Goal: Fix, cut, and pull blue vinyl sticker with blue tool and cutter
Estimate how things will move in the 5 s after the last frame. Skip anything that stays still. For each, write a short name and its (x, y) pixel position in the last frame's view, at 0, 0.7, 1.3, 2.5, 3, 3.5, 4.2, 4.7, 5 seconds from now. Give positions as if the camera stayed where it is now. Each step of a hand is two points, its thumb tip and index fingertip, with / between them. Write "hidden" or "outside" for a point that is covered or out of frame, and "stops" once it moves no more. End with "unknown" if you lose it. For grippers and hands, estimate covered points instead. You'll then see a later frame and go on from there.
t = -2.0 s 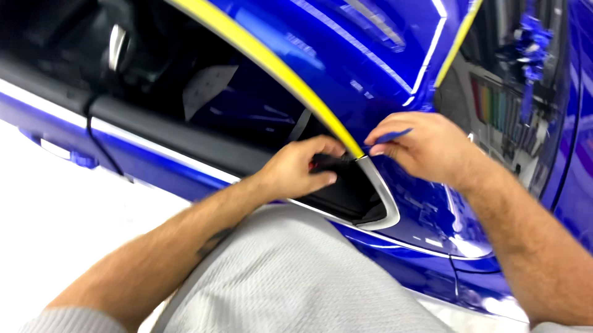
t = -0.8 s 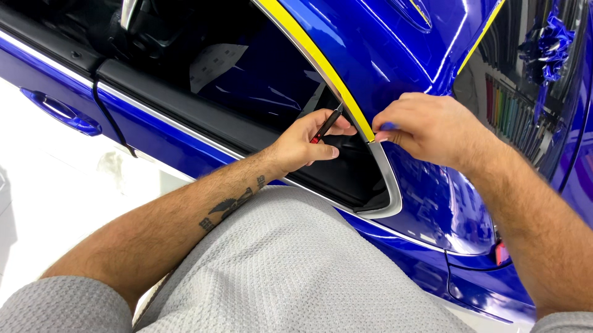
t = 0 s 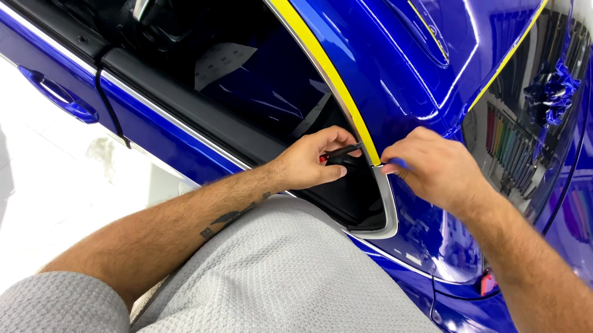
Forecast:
blue plastic tucking tool: (398, 164) (413, 224) (386, 203) (391, 196) (394, 204) (397, 199) (382, 199) (382, 188) (402, 166)
black and red cutter knife: (340, 153) (235, 162) (246, 161) (231, 166) (224, 167) (231, 168) (221, 170) (223, 168) (213, 147)
left hand: (344, 170)/(356, 146) (250, 167)/(249, 168) (257, 168)/(256, 168) (240, 173)/(239, 174) (234, 173)/(231, 175) (240, 175)/(237, 177) (231, 175)/(229, 176) (232, 174)/(232, 175) (217, 153)/(214, 164)
right hand: (382, 166)/(383, 158) (398, 211)/(408, 202) (375, 180)/(380, 180) (375, 176)/(382, 173) (379, 181)/(384, 179) (380, 174)/(386, 176) (376, 179)/(379, 177) (369, 168)/(372, 160) (379, 147)/(381, 137)

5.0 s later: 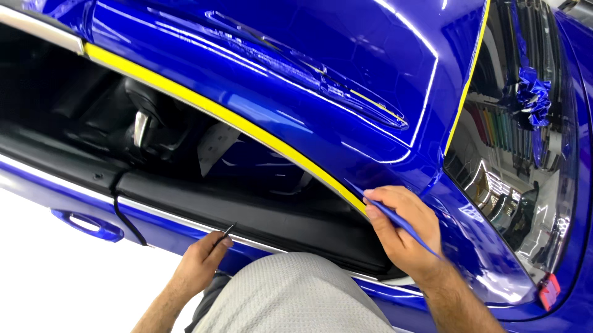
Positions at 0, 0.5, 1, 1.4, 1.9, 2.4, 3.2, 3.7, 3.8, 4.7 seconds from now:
blue plastic tucking tool: (397, 220) (357, 219) (366, 224) (407, 264) (367, 216) (217, 136) (225, 138) (204, 125) (220, 131) (385, 239)
black and red cutter knife: (223, 235) (188, 188) (188, 191) (183, 188) (170, 183) (174, 189) (175, 193) (167, 193) (165, 193) (150, 194)
left hand: (228, 240)/(228, 251) (187, 196)/(192, 210) (184, 198)/(188, 211) (181, 196)/(187, 208) (167, 190)/(172, 203) (171, 196)/(175, 207) (173, 197)/(177, 210) (173, 199)/(179, 211) (173, 201)/(179, 212) (149, 202)/(161, 213)
right hand: (369, 206)/(368, 197) (334, 198)/(333, 190) (352, 206)/(351, 200) (391, 245)/(391, 238) (347, 206)/(352, 195) (204, 139)/(212, 124) (218, 149)/(223, 143) (195, 134)/(200, 133) (213, 139)/(216, 139) (357, 216)/(357, 210)

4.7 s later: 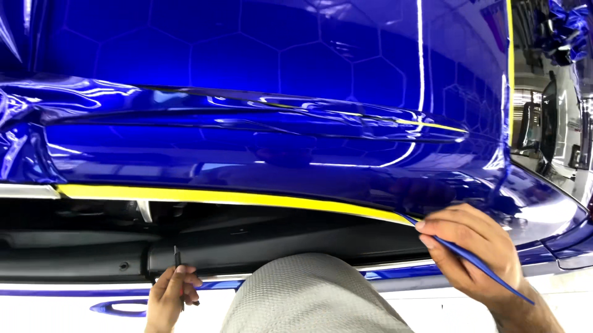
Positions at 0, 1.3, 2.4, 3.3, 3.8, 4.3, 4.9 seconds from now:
blue plastic tucking tool: (468, 258) (229, 291) (141, 231) (227, 249) (257, 269) (259, 289) (154, 228)
black and red cutter knife: (177, 259) (134, 284) (188, 250) (100, 231) outside (40, 147) outside
glossy blue vinyl wrap strip: (222, 125) (222, 125) (222, 125) (189, 126) (174, 135) (188, 145) (172, 142)
left hand: (181, 268)/(196, 272) (166, 282)/(173, 287) (196, 255)/(179, 270) (20, 176)/(0, 143) (4, 188)/(10, 166) (36, 164)/(18, 136) outside
right hand: (423, 236)/(421, 230) (205, 300)/(204, 281) (132, 222)/(132, 210) (199, 240)/(196, 226) (230, 252)/(234, 229) (230, 272)/(229, 247) (122, 220)/(115, 202)

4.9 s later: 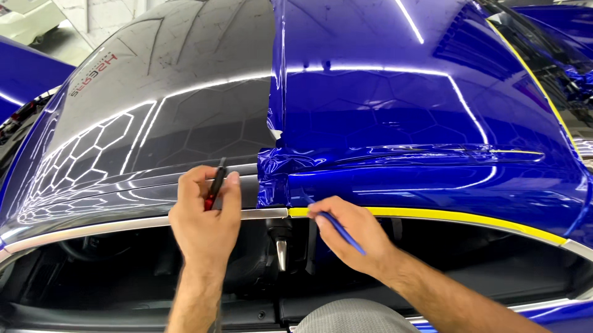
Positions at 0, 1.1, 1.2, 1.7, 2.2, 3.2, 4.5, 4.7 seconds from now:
blue plastic tucking tool: (336, 227) (317, 227) (319, 226) (338, 209) (334, 200) (329, 208) (466, 202) (520, 176)
black and red cutter knife: (215, 185) (232, 182) (229, 179) (224, 182) (223, 183) (230, 169) (243, 186) (299, 165)
glossy blue vinyl wrap strip: (347, 171) (320, 175) (324, 174) (325, 173) (325, 166) (330, 171) (342, 179) (359, 176)
left hand: (240, 178)/(224, 177) (255, 182)/(253, 193) (253, 181)/(250, 191) (249, 183)/(251, 192) (249, 182)/(251, 191) (249, 175)/(246, 175) (256, 184)/(250, 167) (294, 171)/(295, 152)
right hand: (320, 221)/(311, 213) (299, 211)/(297, 210) (301, 213)/(298, 208) (316, 200)/(312, 197) (308, 193)/(308, 193) (305, 204)/(307, 200) (428, 190)/(421, 191) (500, 171)/(484, 164)

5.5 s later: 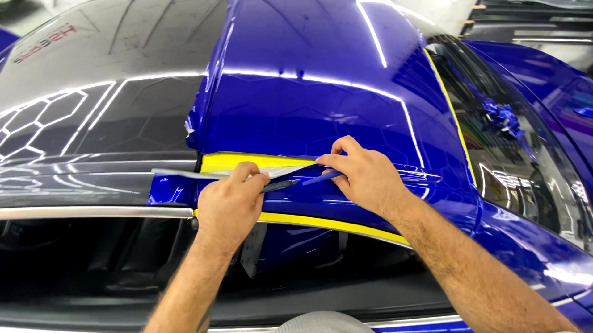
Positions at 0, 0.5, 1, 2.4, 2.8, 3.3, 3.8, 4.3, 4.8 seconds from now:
blue plastic tucking tool: (322, 179) (306, 190) hidden (473, 231) (410, 186) (468, 177) (445, 280) (372, 293) (364, 315)
black and red cutter knife: (278, 185) (294, 169) (316, 176) (361, 180) (367, 185) (369, 172) (374, 229) (380, 310) (435, 301)
glossy blue vinyl wrap strip: (287, 190) (297, 184) (316, 188) (275, 184) (282, 182) (275, 183) (286, 183) stops
left hand: (259, 189)/(262, 182) (288, 177)/(291, 148) (299, 181)/(307, 170) (353, 185)/(353, 179) (357, 185)/(362, 175) (364, 182)/(362, 173) (422, 233)/(423, 237) (386, 303)/(395, 267) (364, 297)/(378, 266)
right hand: (327, 172)/(322, 163) (323, 184)/(324, 176) (357, 180)/(354, 177) (468, 224)/(456, 214) (417, 187)/(415, 179) (449, 180)/(450, 168) (448, 290)/(436, 293) (387, 324)/(384, 310) (432, 317)/(417, 309)

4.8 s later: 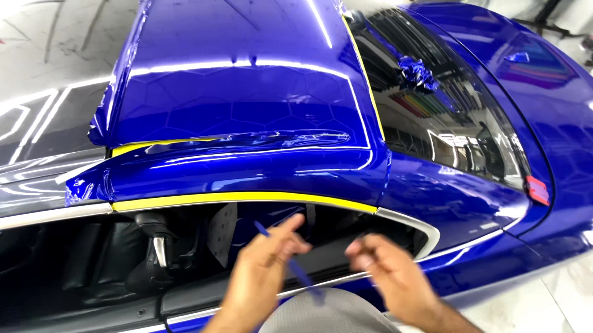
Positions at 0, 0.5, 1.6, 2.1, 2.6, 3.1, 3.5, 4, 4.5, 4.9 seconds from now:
blue plastic tucking tool: (291, 264) (313, 144) hidden (317, 138) stops
black and red cutter knife: (363, 244) (468, 211) (355, 137) (354, 133) (356, 128) (372, 138) (361, 131) stops
left hand: (289, 248)/(303, 220) (333, 153)/(321, 141) (345, 141)/(322, 133) (348, 132)/(331, 132) (348, 128)/(332, 132) (353, 136)/(332, 132) (354, 135)/(332, 132) stops
right hand: (360, 258)/(350, 254) (476, 225)/(456, 210) (363, 135)/(362, 131) (361, 128)/(361, 127) (365, 122)/(366, 121) (377, 144)/(372, 135) (368, 129)/(363, 127) stops

